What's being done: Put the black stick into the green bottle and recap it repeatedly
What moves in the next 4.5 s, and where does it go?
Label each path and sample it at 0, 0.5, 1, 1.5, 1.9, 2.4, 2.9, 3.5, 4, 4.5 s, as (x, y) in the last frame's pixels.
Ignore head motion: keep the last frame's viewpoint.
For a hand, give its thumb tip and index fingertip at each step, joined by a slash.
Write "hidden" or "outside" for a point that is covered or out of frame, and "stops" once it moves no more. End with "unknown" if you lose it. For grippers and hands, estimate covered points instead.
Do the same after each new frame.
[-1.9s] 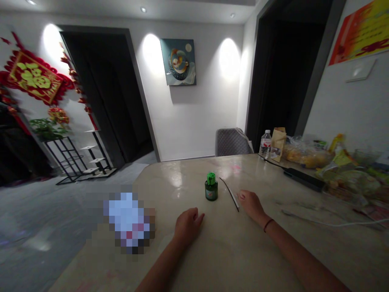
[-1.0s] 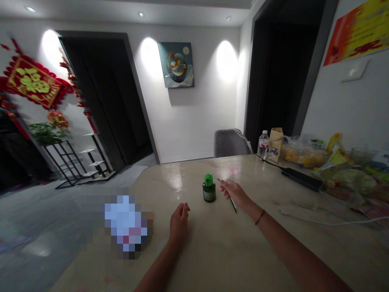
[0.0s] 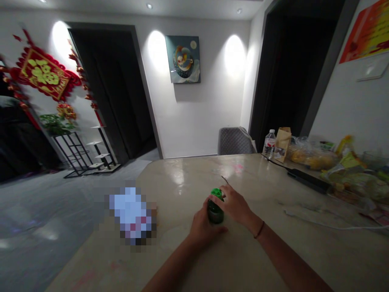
shiny green bottle cap: (216, 194) (224, 194) (224, 195) (223, 196) (225, 197) (228, 195) (231, 191) (251, 189) (251, 193) (254, 191)
left hand: (224, 231)/(210, 197) (218, 219)/(211, 197) (220, 220)/(210, 199) stops
right hand: (211, 196)/(216, 193) (219, 191)/(221, 191) (222, 197)/(215, 190) (219, 205)/(213, 189) (223, 206)/(217, 183) (223, 197)/(221, 183) (223, 196)/(222, 187) (247, 191)/(248, 185) (249, 193)/(252, 192) (235, 199)/(237, 200)

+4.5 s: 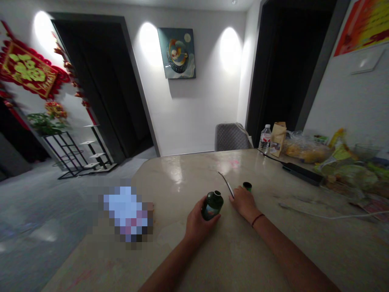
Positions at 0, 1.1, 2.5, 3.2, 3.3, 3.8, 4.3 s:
thin black stick: (228, 186) (223, 194) (228, 182) (231, 171) (229, 171) (224, 181) (221, 180)
short white stick: (231, 191) (221, 188) (219, 194) hidden hidden hidden hidden
right hand: (232, 194)/(234, 195) (221, 182)/(223, 186) (231, 191)/(231, 191) (225, 182)/(227, 181) (222, 185)/(223, 185) (220, 189)/(219, 187) (217, 191)/(216, 188)

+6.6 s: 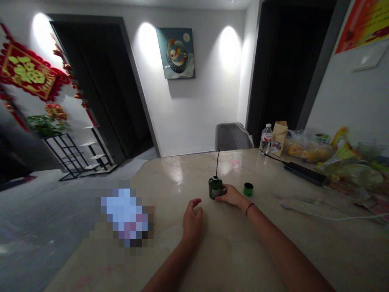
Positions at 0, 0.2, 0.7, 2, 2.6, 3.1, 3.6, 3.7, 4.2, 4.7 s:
thin black stick: (217, 170) (216, 168) (216, 168) (216, 168) (217, 165) (213, 164) (213, 163) (213, 163) (218, 164) (240, 181)
short white stick: hidden hidden hidden hidden hidden hidden hidden hidden (213, 173) (236, 189)
left hand: (199, 208)/(200, 201) (200, 208)/(201, 201) (195, 203)/(196, 186) (207, 212)/(211, 208) (207, 213)/(211, 212) stops
right hand: (216, 200)/(215, 190) (216, 199)/(215, 188) (241, 198)/(231, 179) (219, 179)/(216, 176) (215, 175)/(216, 178) (216, 175)/(214, 174) (215, 174)/(216, 176) (215, 174)/(215, 175) (219, 169)/(218, 169) (241, 179)/(240, 180)

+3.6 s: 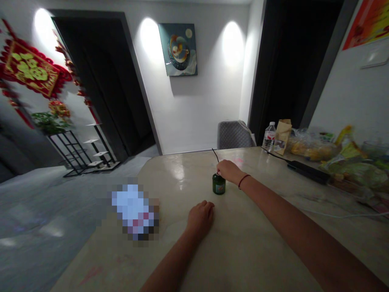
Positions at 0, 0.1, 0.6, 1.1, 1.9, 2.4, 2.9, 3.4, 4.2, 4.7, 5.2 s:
shiny green bottle cap: (253, 186) (253, 186) (253, 186) (253, 186) (251, 186) (219, 168) (220, 174) stops
thin black stick: (218, 161) (217, 161) (222, 161) (245, 178) (232, 198) (232, 198) (232, 198) (232, 198) (232, 198) (232, 198) (231, 187)
short white stick: hidden hidden (222, 169) (245, 185) (246, 193) (246, 193) (246, 193) (246, 193) (246, 193) (238, 192) (237, 191)
right hand: (219, 172)/(219, 173) (219, 171)/(219, 172) (223, 166)/(222, 166) (245, 176)/(244, 177) (252, 186)/(248, 183) (219, 174)/(219, 167) (226, 174)/(220, 171) (237, 169)/(231, 178) (230, 173)/(230, 171) (239, 196)/(242, 191) (234, 191)/(234, 191)

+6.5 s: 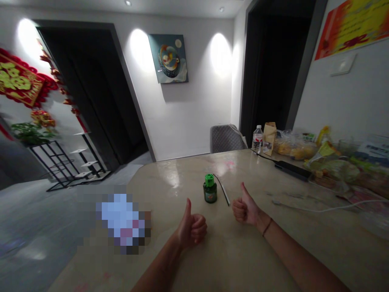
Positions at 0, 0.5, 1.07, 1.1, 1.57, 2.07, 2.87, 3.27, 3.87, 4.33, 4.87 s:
dark green glass bottle: (210, 193) (210, 193) (209, 194) (209, 194) (208, 195) (205, 206) (205, 206) (206, 206) (206, 206) stops
shiny green bottle cap: (209, 179) (209, 179) (209, 179) (209, 179) (209, 176) (206, 186) (208, 188) (212, 187) (212, 188) (214, 189) (214, 191)
left hand: (188, 199)/(193, 226) (195, 198)/(203, 211) (203, 207)/(200, 201) (203, 207)/(200, 201) (205, 207)/(197, 196) (211, 212)/(203, 197) (208, 213)/(197, 196) (209, 214)/(200, 196) (209, 213)/(200, 196) (210, 215)/(201, 197) (211, 216)/(203, 198)
right hand: (242, 184)/(245, 205) (235, 173)/(226, 187) (204, 184)/(208, 178) (204, 184)/(208, 179) (204, 183)/(206, 179) (200, 187)/(206, 188) (209, 189)/(205, 183) (207, 194)/(204, 179) (207, 193)/(212, 182) (210, 193)/(211, 175) (213, 189)/(213, 175)

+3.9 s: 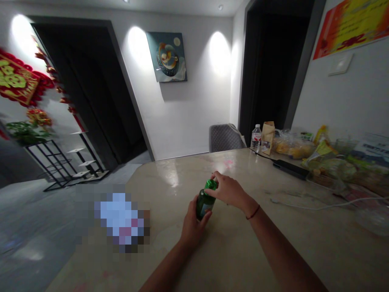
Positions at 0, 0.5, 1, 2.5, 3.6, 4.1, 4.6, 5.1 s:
dark green glass bottle: (205, 205) (207, 206) (207, 207) (205, 208) (198, 202) (199, 202) (201, 202) (202, 198)
shiny green bottle cap: (211, 187) (213, 187) (213, 190) (212, 188) (235, 188) stops
left hand: (208, 212)/(199, 195) (209, 213)/(200, 196) (210, 215)/(202, 197) (209, 215)/(201, 198) (201, 205)/(198, 198) (201, 205)/(197, 197) (204, 207)/(199, 196) (204, 207)/(190, 191)
right hand: (206, 192)/(211, 181) (209, 192)/(210, 174) (212, 188)/(212, 174) (208, 196)/(205, 182) (232, 189)/(232, 186) (234, 187)/(236, 182) (202, 199)/(203, 189) (200, 200)/(203, 183)

